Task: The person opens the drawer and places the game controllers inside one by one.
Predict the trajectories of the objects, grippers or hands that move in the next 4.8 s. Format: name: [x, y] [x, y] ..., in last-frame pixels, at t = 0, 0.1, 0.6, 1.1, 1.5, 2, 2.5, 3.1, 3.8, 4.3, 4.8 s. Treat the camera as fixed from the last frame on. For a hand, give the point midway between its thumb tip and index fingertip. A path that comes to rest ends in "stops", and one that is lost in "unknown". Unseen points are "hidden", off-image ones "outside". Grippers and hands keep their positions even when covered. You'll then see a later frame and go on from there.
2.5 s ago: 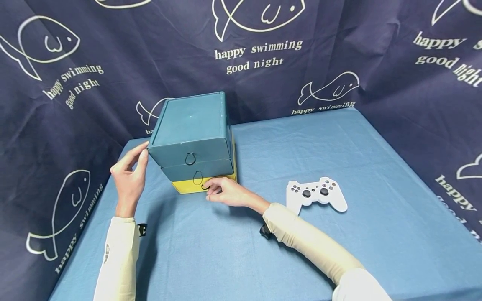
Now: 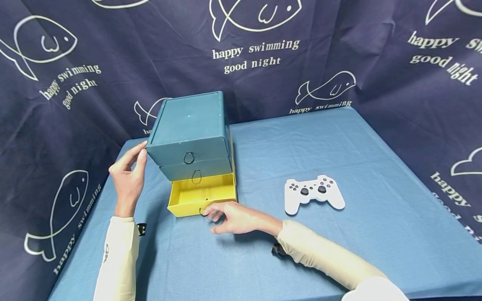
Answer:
right hand: [211, 225] [211, 226] [212, 234] [213, 240] [212, 243] [212, 241] [222, 240] [249, 223] [301, 194] [331, 180] [338, 183]

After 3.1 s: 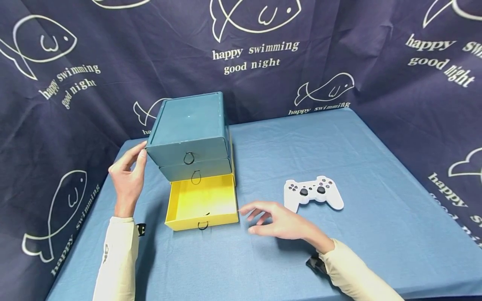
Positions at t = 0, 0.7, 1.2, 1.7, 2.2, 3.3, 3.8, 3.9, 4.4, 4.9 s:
right hand: [249, 223] [300, 195] [330, 181] [338, 184] [335, 190] [329, 194] stops

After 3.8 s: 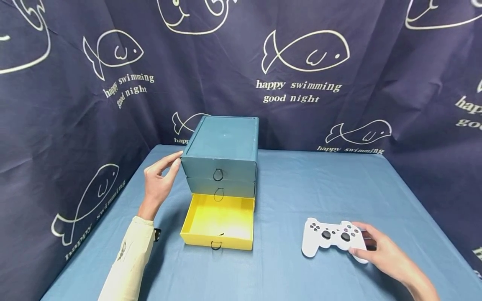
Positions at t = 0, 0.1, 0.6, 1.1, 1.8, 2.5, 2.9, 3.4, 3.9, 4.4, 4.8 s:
white game controller: [334, 237] [335, 236] [335, 236] [335, 236] [335, 236] [335, 235] [333, 231] [330, 225] [327, 221] [319, 216] [309, 211]
right hand: [356, 239] [356, 238] [357, 239] [357, 240] [358, 241] [357, 239] [355, 236] [354, 231] [348, 226] [341, 221] [330, 217]

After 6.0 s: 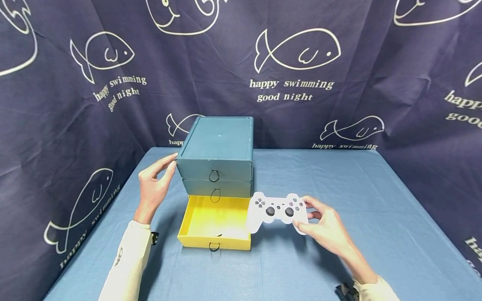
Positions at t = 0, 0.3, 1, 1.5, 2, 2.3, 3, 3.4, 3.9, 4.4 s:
white game controller: [278, 211] [270, 212] [257, 214] [250, 213] [244, 212] [242, 211] [235, 211] [232, 213] [229, 213] [229, 215]
right hand: [300, 215] [292, 216] [280, 216] [273, 216] [267, 214] [265, 213] [259, 213] [256, 216] [253, 214] [249, 215]

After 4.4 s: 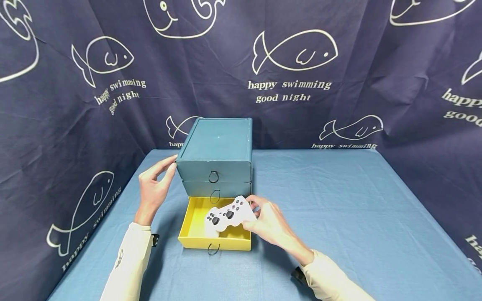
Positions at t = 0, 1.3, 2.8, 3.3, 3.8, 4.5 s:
white game controller: [228, 216] [223, 216] [215, 222] stops
right hand: [249, 216] [241, 217] [239, 217] [230, 234] [222, 252] [219, 256]

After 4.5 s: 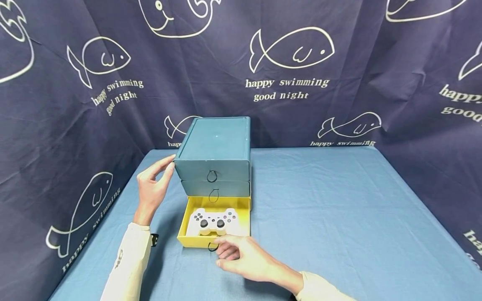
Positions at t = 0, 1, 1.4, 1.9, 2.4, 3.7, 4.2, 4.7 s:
right hand: [218, 255] [216, 260] [214, 259] [214, 258] [213, 258] [215, 250] [215, 241] [216, 236]

